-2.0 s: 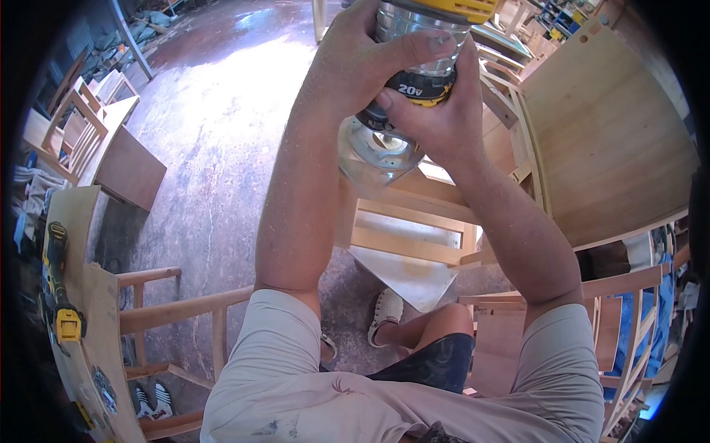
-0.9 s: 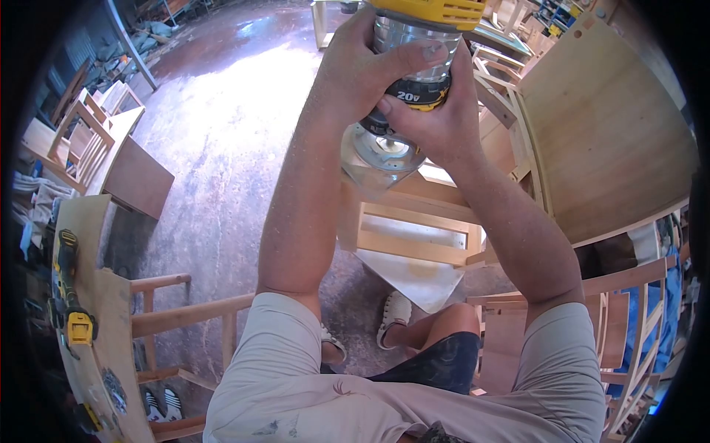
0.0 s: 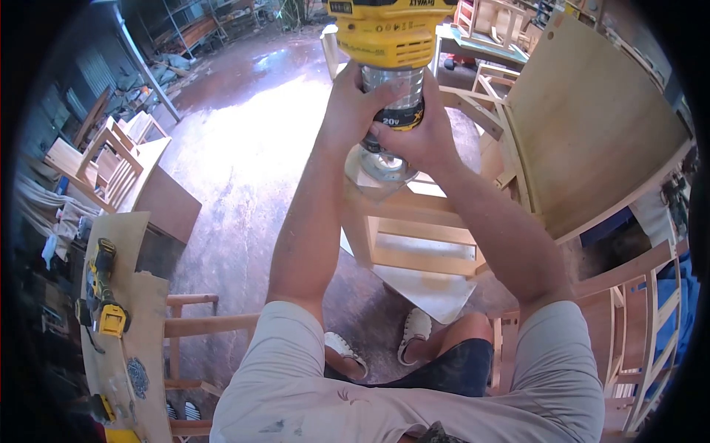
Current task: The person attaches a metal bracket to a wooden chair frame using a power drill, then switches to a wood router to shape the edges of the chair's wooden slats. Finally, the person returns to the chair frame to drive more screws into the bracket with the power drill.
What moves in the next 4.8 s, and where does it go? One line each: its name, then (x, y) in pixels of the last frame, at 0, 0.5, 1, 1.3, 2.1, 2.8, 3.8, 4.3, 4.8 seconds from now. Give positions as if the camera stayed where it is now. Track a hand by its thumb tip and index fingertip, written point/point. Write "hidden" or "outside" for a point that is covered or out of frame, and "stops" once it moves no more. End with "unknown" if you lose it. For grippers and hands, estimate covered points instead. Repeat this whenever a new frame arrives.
yellow and silver trim router: (390, 97) (395, 94) (403, 108) (423, 90) hidden (92, 355) stops
yellow and gray cordless drill: (105, 286) (105, 286) (105, 286) (105, 286) (105, 286) (105, 286) (76, 247) (309, 123) (561, 198)
black and yellow battery pack: (390, 7) outside (406, 1) outside hidden (64, 332) (72, 337) stops
small metal bracket: hidden hidden hidden hidden hidden (117, 404) (117, 404) (114, 367) (385, 126)
left hand: (407, 88)/(392, 61) (415, 83)/(373, 37) (423, 83)/(389, 42) (436, 54)/(398, 20) unknown
right hand: (373, 130)/(407, 65) (378, 125)/(415, 60) (380, 123)/(418, 67) (398, 115)/(420, 76) unknown

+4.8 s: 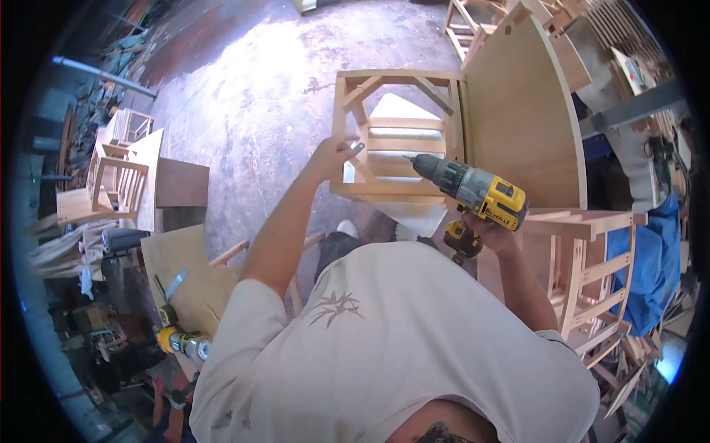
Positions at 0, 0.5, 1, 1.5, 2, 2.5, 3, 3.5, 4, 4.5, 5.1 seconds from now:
yellow and gray cordless drill: (475, 197) (443, 215) (412, 215) (416, 218) (395, 206) (400, 201) (398, 199) (399, 197) (394, 165) (404, 164) (419, 178)
small metal bracket: (357, 146) (360, 155) (362, 163) (363, 165) (360, 164) (361, 164) (360, 164) hidden hidden hidden hidden
left hand: (354, 149)/(356, 149) (363, 154)/(373, 150) (369, 159)/(373, 156) (368, 163)/(371, 160) (368, 162)/(371, 158) (367, 163)/(371, 158) (367, 162)/(369, 159) (368, 162)/(371, 159) (371, 161)/(374, 158) (366, 162)/(370, 158) (375, 157)/(379, 152)
right hand: (464, 217)/(467, 206) (428, 229)/(435, 220) (392, 233)/(403, 222) (400, 236)/(409, 225) (380, 226)/(390, 208) (385, 221)/(396, 205) (384, 215)/(394, 203) (388, 217)/(398, 196) (386, 185)/(392, 168) (395, 184)/(399, 170) (411, 205)/(412, 192)

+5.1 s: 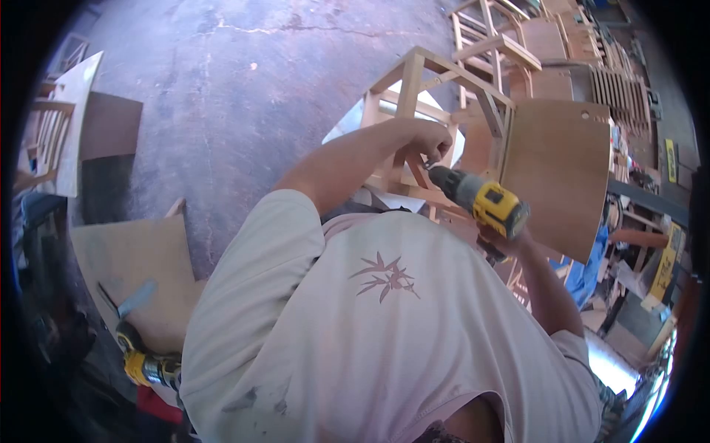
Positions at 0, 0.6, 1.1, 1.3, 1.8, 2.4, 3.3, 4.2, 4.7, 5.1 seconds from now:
yellow and silver trim router: (155, 370) (155, 370) (155, 370) (167, 367) (172, 384) (195, 427) (204, 422) (205, 417) (192, 402) (192, 402)
yellow and gray cordless drill: (484, 204) (462, 202) (244, 335) (178, 345) (177, 362) (177, 362) (177, 362) (177, 362) (177, 362) (170, 322)
black and yellow battery pack: hidden (134, 379) (134, 379) (132, 379) (135, 403) outside (190, 436) outside outside outside
left hand: (434, 161)/(437, 156) (236, 311)/(229, 306) (148, 383)/(147, 390) (141, 376)/(143, 368) (155, 392)/(147, 392) (198, 427)/(175, 432) outside/(190, 442) outside outside outside
right hand: (481, 232)/(479, 218) (462, 222)/(461, 214) (263, 332)/(250, 322) (183, 338)/(186, 334) (160, 382)/(136, 358) outside outside/(172, 436) outside/(177, 434) outside (195, 325)/(198, 304)

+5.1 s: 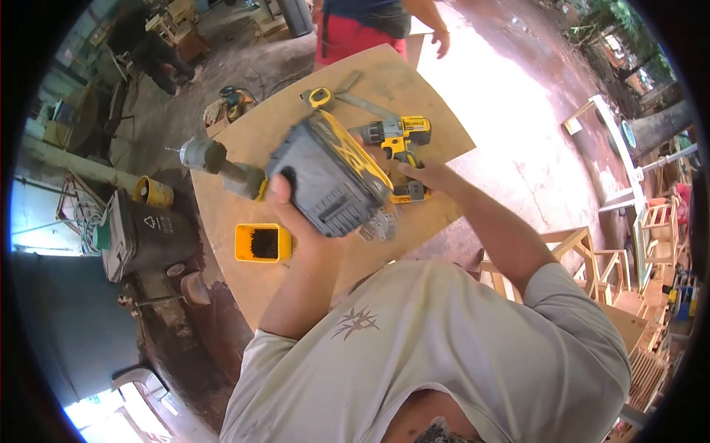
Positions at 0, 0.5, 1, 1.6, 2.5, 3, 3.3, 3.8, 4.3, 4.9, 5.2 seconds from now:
yellow and gray cordless drill: (399, 146) (455, 151) (588, 267) (593, 297) (583, 267) (556, 236) (557, 248) (553, 259) (550, 263) (524, 281) (513, 273)
black and yellow battery pack: (328, 175) (389, 211) (535, 278) (569, 318) (533, 289) (506, 257) (522, 251) (531, 253) (529, 263) (522, 256) (512, 249)
left hand: (270, 185)/(329, 131) (373, 201)/(388, 183) (530, 245)/(544, 247) (576, 286)/(581, 307) (518, 226)/(527, 244) (394, 208)/(391, 195) (377, 192)/(370, 187) (338, 135)/(332, 130) (420, 111)/(421, 110) (521, 198)/(521, 201) (523, 202)/(524, 208)
right hand: (404, 171)/(412, 172) (452, 178)/(457, 163) (568, 274)/(572, 259) (596, 298)/(604, 279) (568, 276)/(570, 258) (546, 242)/(546, 228) (547, 253)/(550, 247) (542, 263)/(551, 260) (540, 264)/(545, 263) (523, 270)/(533, 279) (510, 260)/(519, 267)

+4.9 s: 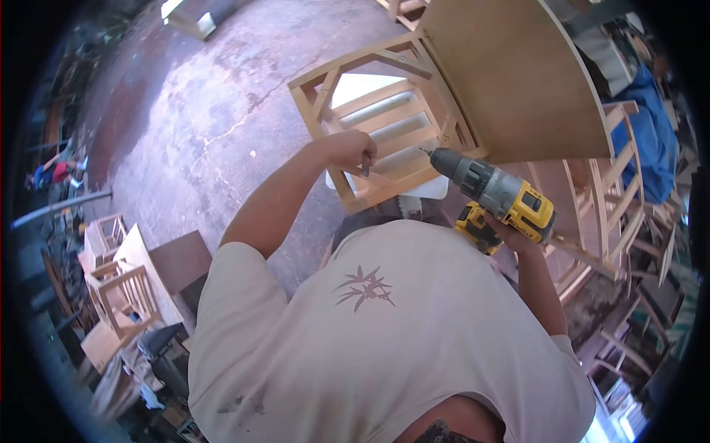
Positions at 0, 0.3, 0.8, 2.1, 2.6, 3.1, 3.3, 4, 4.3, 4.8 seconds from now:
yellow and gray cordless drill: (493, 199) (475, 205) (448, 205) (430, 187) (429, 184) (430, 183) (427, 185) (414, 180) (410, 178) (420, 178)
black and yellow battery pack: (476, 231) (463, 240) (452, 246) (456, 242) (458, 242) (460, 238) (465, 237) (478, 207) (470, 209) (476, 213)
left hand: (364, 164)/(368, 162) (372, 162)/(378, 159) (372, 165)/(386, 160) (375, 166)/(383, 162) (378, 164)/(387, 161) (378, 164)/(387, 161) (379, 162)/(388, 160) (379, 164)/(390, 157) (376, 169)/(381, 162) (378, 165)/(384, 164)
right hand: (487, 216)/(497, 194) (469, 227)/(476, 206) (448, 233)/(449, 215) (434, 212)/(435, 193) (432, 210)/(434, 190) (435, 208)/(437, 187) (434, 211)/(435, 185) (432, 206)/(422, 181) (425, 203)/(412, 182) (436, 203)/(426, 176)

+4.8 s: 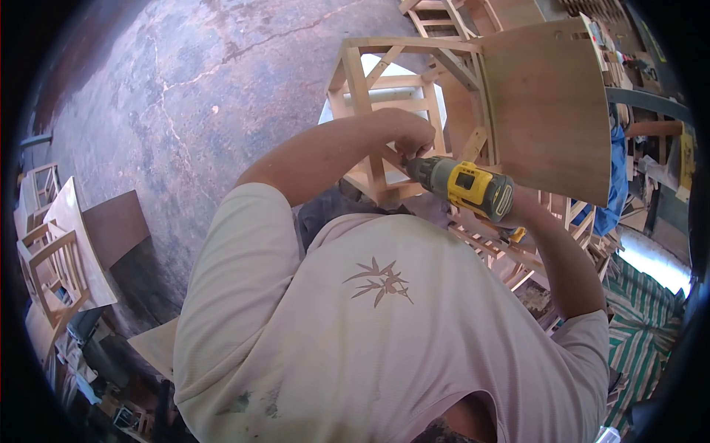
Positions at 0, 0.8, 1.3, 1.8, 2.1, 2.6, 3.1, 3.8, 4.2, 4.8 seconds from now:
yellow and gray cordless drill: (463, 188) (460, 183) (458, 181) (455, 181) (457, 177) (535, 216) (521, 215) (521, 207) (526, 195) (514, 181)
black and yellow battery pack: (509, 233) (516, 230) (513, 229) (510, 228) (508, 228) (518, 252) (510, 249) (506, 244) (509, 232) (499, 223)
small metal bracket: hidden hidden hidden hidden hidden (458, 141) (470, 148) (458, 81) (417, 89) (381, 142)
left hand: (406, 159)/(411, 159) (407, 153)/(410, 157) (405, 153)/(406, 155) (405, 154)/(409, 154) (406, 152)/(408, 154) (457, 137)/(455, 139) (466, 142)/(464, 146) (457, 83)/(455, 87) (422, 94)/(418, 95) (383, 135)/(377, 143)
right hand: (474, 215)/(468, 188) (469, 208)/(461, 181) (470, 212)/(463, 179) (463, 207)/(455, 184) (470, 206)/(465, 171) (525, 239)/(530, 224) (514, 233)/(514, 222) (513, 223)/(515, 213) (518, 210)/(522, 200) (508, 200)/(510, 188)

